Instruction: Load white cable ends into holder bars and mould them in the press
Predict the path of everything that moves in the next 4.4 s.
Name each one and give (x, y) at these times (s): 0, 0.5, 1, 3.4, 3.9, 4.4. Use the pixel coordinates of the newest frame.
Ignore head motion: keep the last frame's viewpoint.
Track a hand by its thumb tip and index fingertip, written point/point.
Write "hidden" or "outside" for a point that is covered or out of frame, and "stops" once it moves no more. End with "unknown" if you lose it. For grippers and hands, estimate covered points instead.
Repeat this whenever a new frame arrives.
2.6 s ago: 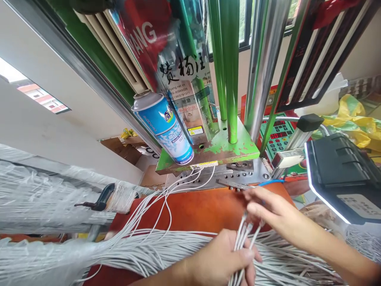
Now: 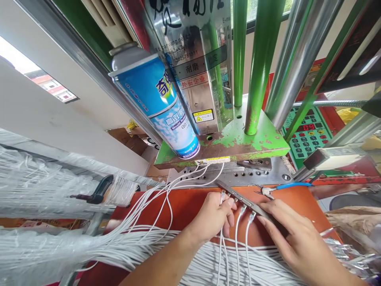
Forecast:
metal holder bar: (245, 201) (245, 201) (246, 204) (242, 208) stops
bunch of four white cables: (201, 172) (201, 172) (201, 172) (213, 172) (213, 166) (209, 169)
left hand: (236, 197)/(236, 209) (222, 191)/(221, 205) (228, 194)/(228, 209) (223, 161)/(228, 162) (221, 162)/(226, 163) (213, 157)/(219, 160)

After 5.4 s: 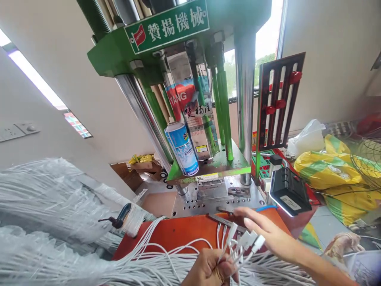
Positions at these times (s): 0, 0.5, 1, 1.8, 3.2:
metal holder bar: (231, 211) (241, 213) stops
bunch of four white cables: (222, 237) (222, 237) (222, 237) (226, 243) (214, 204)
bunch of four white cables: (235, 248) (230, 260) (237, 278) hidden hidden
left hand: (232, 261)/outside (215, 245)/(219, 248) (219, 256)/(225, 249) (222, 270)/(216, 235) (210, 191)/(214, 184)
right hand: (246, 222)/(239, 219) (359, 243)/(346, 233) (268, 269)/(259, 274) (248, 236)/(243, 236) (216, 175)/(214, 173)

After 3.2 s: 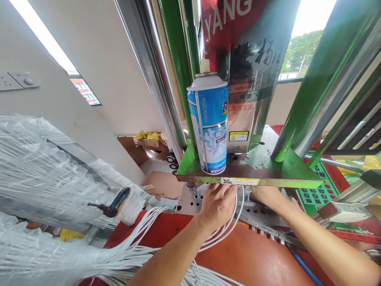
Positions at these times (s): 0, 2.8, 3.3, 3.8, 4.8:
metal holder bar: (271, 232) (271, 232) (271, 232) (271, 232) (272, 246)
bunch of four white cables: hidden hidden outside outside (261, 265)
right hand: (243, 175)/(239, 170) outside/(209, 283) unknown

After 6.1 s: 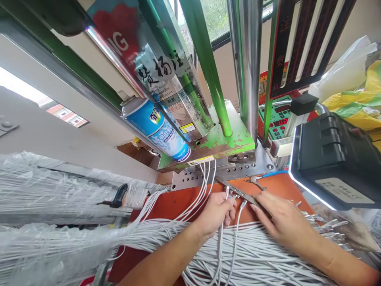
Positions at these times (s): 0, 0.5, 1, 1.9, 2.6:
left hand: (238, 199)/(235, 206) (240, 199)/(239, 207) (237, 193)/(235, 205) (224, 193)/(220, 205) (234, 218)/(232, 221)

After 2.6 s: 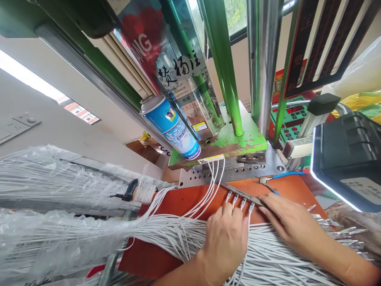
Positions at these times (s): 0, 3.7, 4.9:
bunch of four white cables: (215, 172) hidden (246, 231)
bunch of four white cables: (239, 206) (238, 214) (238, 214)
right hand: (261, 209)/(258, 205) (226, 144)/(228, 140) (306, 193)/(295, 192)

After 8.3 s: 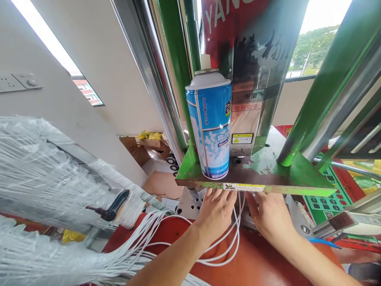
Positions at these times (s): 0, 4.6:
bunch of four white cables: (235, 218) (243, 221)
left hand: (230, 199)/(239, 188) outside

